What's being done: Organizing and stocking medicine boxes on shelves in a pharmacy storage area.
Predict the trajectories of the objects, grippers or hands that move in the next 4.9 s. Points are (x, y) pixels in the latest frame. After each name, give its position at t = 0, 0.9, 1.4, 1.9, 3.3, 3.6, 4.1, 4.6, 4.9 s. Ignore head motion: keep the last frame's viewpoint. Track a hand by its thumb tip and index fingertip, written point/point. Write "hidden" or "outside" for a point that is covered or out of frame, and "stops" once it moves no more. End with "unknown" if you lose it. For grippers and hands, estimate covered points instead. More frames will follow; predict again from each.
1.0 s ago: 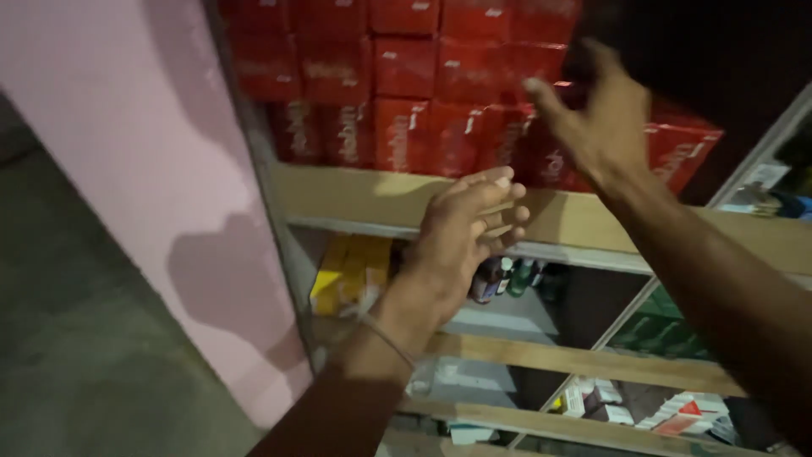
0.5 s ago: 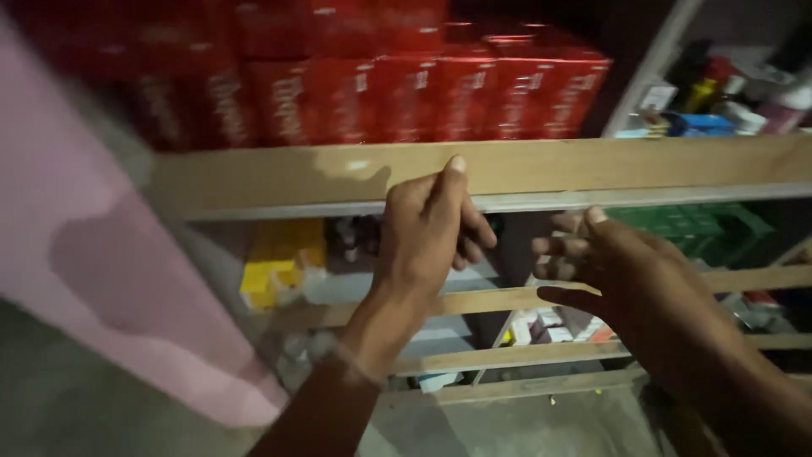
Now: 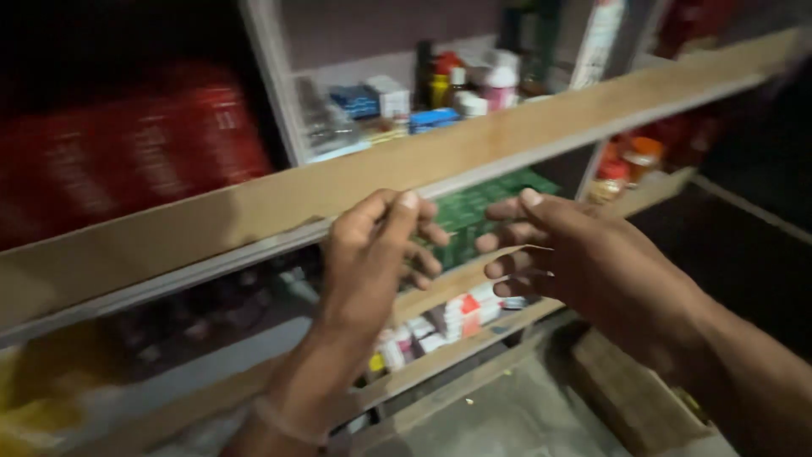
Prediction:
red Iglobin syrup box: hidden hidden hidden outside (682, 7) (666, 20) (672, 22) (701, 21) outside
red Iglobin syrup box: hidden hidden (623, 5) (623, 5) (674, 8) (698, 7) (715, 16) outside outside
left hand: (408, 199)/(432, 216) (709, 61)/(718, 82) (743, 20)/(742, 26) (711, 9)/(698, 4) (688, 37)/outside (677, 39)/(651, 12) outside/(673, 6) outside outside
right hand: (529, 194)/(499, 219) (780, 77)/(746, 98) (763, 32)/(744, 46) (692, 14)/(683, 4) (658, 41)/outside (683, 43)/outside (702, 33)/(683, 21) (727, 31)/outside (806, 19)/outside

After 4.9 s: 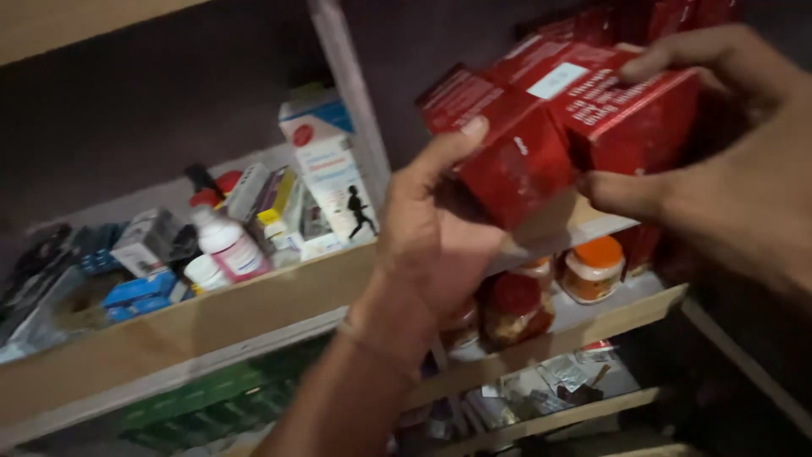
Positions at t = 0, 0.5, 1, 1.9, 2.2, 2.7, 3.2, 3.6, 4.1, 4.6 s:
red Iglobin syrup box: (497, 146) (140, 449) outside outside outside outside outside outside outside outside
red Iglobin syrup box: (603, 102) (341, 330) outside outside outside outside outside stops
left hand: (472, 129)/(492, 115) outside/(204, 386) unknown
right hand: (588, 183)/(620, 75) outside/(425, 310) outside outside outside outside outside outside outside outside

